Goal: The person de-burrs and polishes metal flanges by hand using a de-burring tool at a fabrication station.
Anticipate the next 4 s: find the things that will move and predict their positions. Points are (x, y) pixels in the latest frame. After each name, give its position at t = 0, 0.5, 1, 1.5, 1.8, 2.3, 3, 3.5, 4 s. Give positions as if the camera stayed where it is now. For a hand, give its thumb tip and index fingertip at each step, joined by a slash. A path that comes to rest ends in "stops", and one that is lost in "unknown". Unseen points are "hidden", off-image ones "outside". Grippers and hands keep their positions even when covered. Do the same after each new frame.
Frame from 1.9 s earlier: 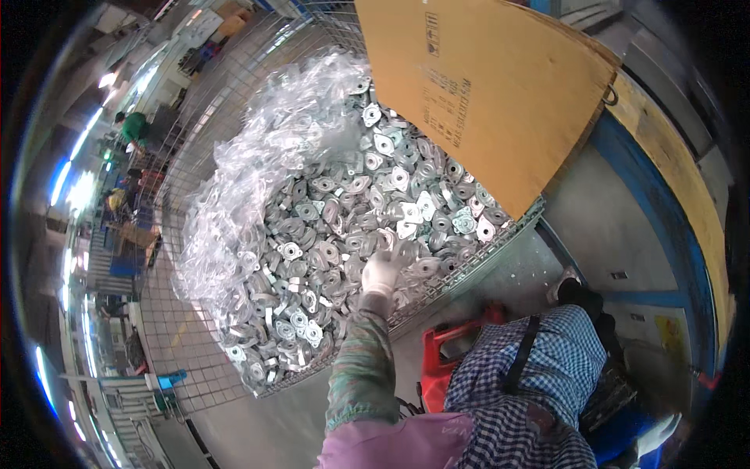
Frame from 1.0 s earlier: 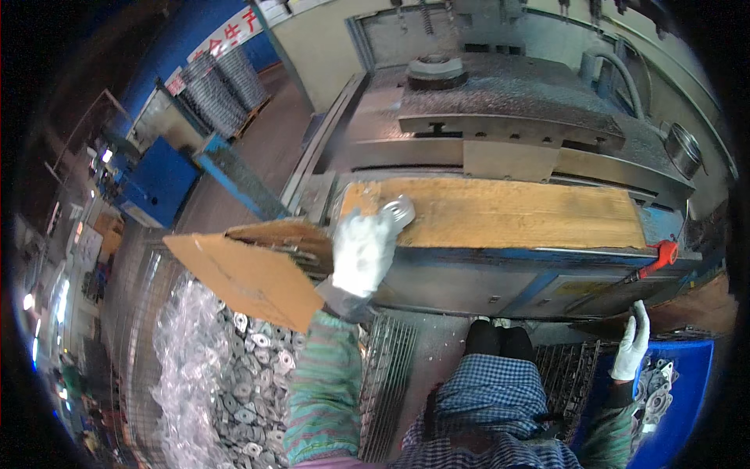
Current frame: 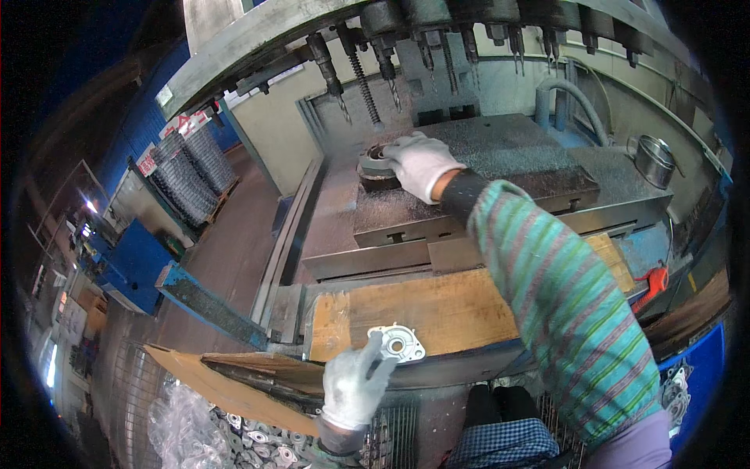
silver metal flange: (396, 345) (393, 342) (373, 173) (396, 163) (383, 162) (396, 163) stops
silver metal flange: (380, 162) (378, 167) (514, 294) (516, 292) (513, 295) (516, 293) (523, 289) (375, 311) (381, 321)
left hand: (393, 363)/(379, 342) (393, 368)/(395, 356) (371, 181)/(367, 171) (387, 163)/(382, 153) (378, 165)/(374, 154) (449, 259)/(446, 229) (523, 307)/(514, 262) (382, 321)/(356, 299) (402, 328)/(381, 298)
right hand: (395, 164)/(391, 154) (404, 179)/(402, 174) (529, 313)/(528, 296) (533, 306)/(537, 287) (532, 306)/(535, 287) (535, 301)/(539, 281) (542, 299)/(544, 274) (542, 293)/(544, 268) (547, 295)/(552, 270)

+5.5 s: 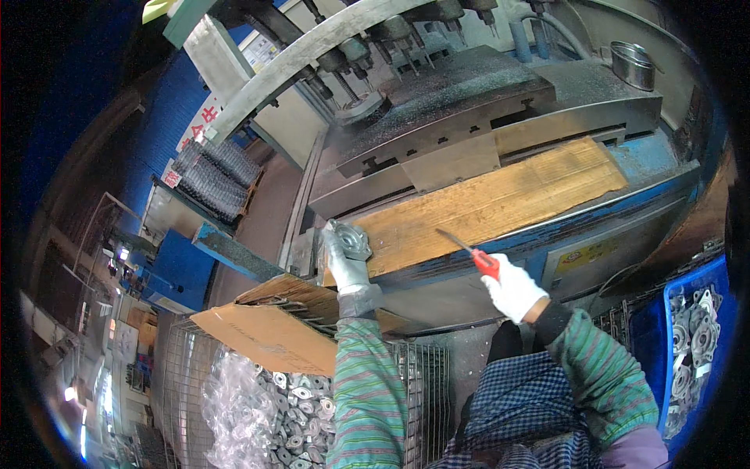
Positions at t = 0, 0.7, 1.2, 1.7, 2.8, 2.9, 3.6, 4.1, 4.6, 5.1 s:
silver metal flange: (350, 242) (384, 228) (356, 245) (353, 248) (352, 248) (353, 247) (352, 246) (355, 246) (362, 246) (357, 219)
red air gun with metal nozzle: (484, 263) (456, 273) (439, 276) (422, 277) (419, 267) (419, 266) (383, 262) (384, 249) (409, 259) (534, 233)
left hand: (325, 234)/(335, 223) (396, 226)/(381, 210) (349, 233)/(345, 226) (349, 248)/(340, 231) (348, 248)/(338, 232) (349, 248)/(339, 232) (349, 248)/(341, 234) (352, 247)/(345, 234) (354, 240)/(354, 232) (366, 209)/(349, 200)
right hand: (486, 281)/(490, 262) (460, 291)/(464, 269) (441, 290)/(446, 272) (425, 290)/(433, 277) (420, 280)/(428, 267) (419, 279)/(428, 266) (385, 276)/(393, 259) (385, 262)/(395, 247) (408, 272)/(409, 254) (530, 242)/(528, 218)

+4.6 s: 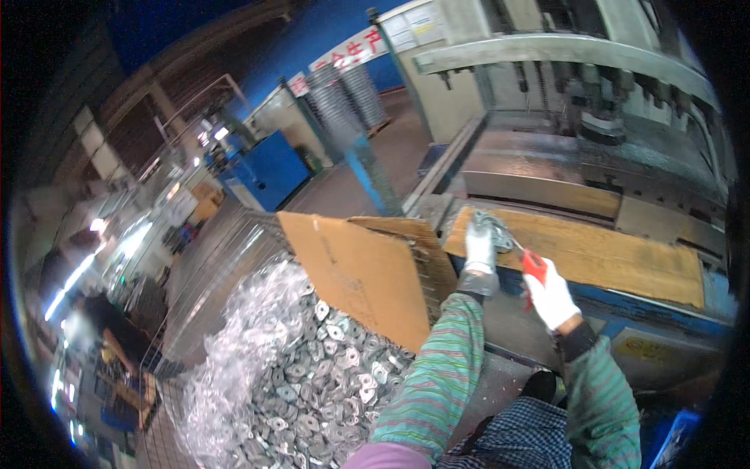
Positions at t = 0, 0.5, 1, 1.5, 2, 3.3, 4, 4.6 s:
silver metal flange: (495, 232) (511, 207) (521, 228) (524, 232) (527, 236) (534, 228) (524, 236) (529, 233)
red air gun with metal nozzle: (533, 266) (633, 303) (719, 309) stops
small wooden-handled brush: hidden hidden hidden hidden hidden hidden (706, 117) (680, 101)
left hand: (491, 223)/(494, 217) (525, 203)/(511, 187) (533, 240)/(532, 219) (528, 239)/(529, 216) (535, 233)/(530, 218) (539, 231)/(531, 217) (531, 237)/(529, 220) (531, 238)/(531, 220)
right hand: (529, 277)/(535, 262) (629, 308)/(636, 288) (707, 313)/(720, 298) (713, 310)/(723, 304) unknown

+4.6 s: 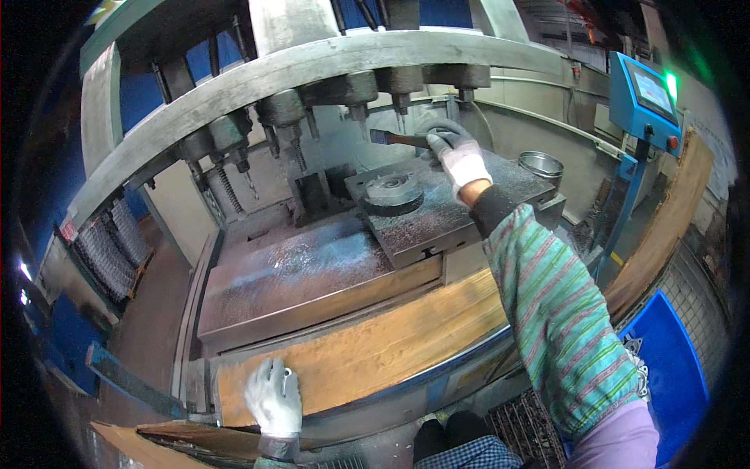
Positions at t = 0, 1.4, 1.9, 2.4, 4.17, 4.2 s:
red air gun with metal nozzle: (539, 295) (539, 295) (539, 295) (539, 295) (436, 220) (437, 217)
small wooden-handled brush: (401, 138) (241, 264) (379, 230) (550, 164) stops
right hand: (430, 140)/(432, 141) (269, 269)/(275, 261) (424, 238)/(424, 231) (567, 177)/(561, 177) (428, 236)/(438, 227) (427, 234)/(437, 226)

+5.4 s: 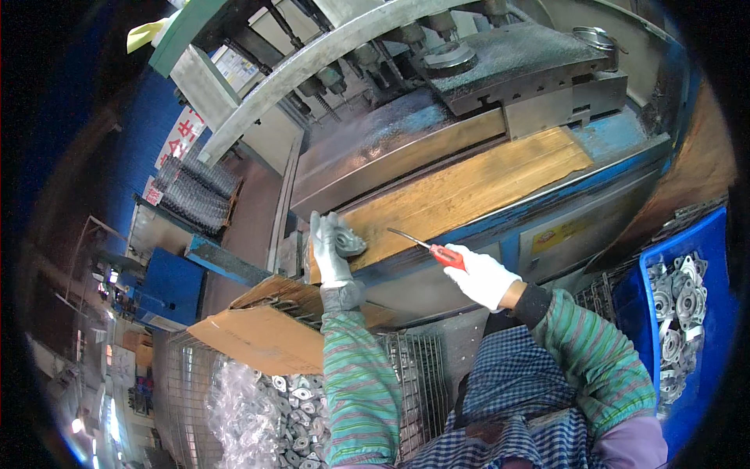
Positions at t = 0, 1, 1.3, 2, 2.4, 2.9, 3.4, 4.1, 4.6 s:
red air gun with metal nozzle: (446, 257) (402, 270) stops
left hand: (328, 224)/(316, 215) (329, 235)/(320, 230) stops
right hand: (446, 273)/(449, 249) (407, 282)/(415, 271) (408, 281)/(416, 270) (409, 279)/(417, 269) (407, 282)/(416, 269) (408, 281)/(416, 268) (408, 282)/(417, 272) (408, 282)/(414, 266) (414, 281)/(418, 265)

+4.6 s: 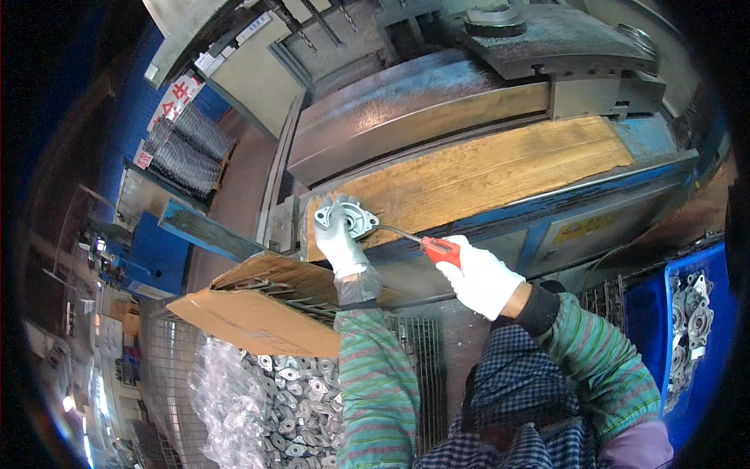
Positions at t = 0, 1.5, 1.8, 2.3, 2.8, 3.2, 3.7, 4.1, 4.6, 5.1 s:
red air gun with metal nozzle: (441, 251) (432, 235) (431, 235) (393, 240) (393, 229) (391, 226) (394, 230) (391, 231) (393, 226) (426, 241)
right hand: (444, 266)/(448, 246) (434, 248)/(443, 234) (433, 249)/(442, 234) (394, 258)/(403, 237) (394, 244)/(403, 227) (393, 241)/(402, 223) (395, 244)/(405, 227) (393, 244)/(402, 228) (394, 242)/(402, 224) (426, 254)/(432, 235)

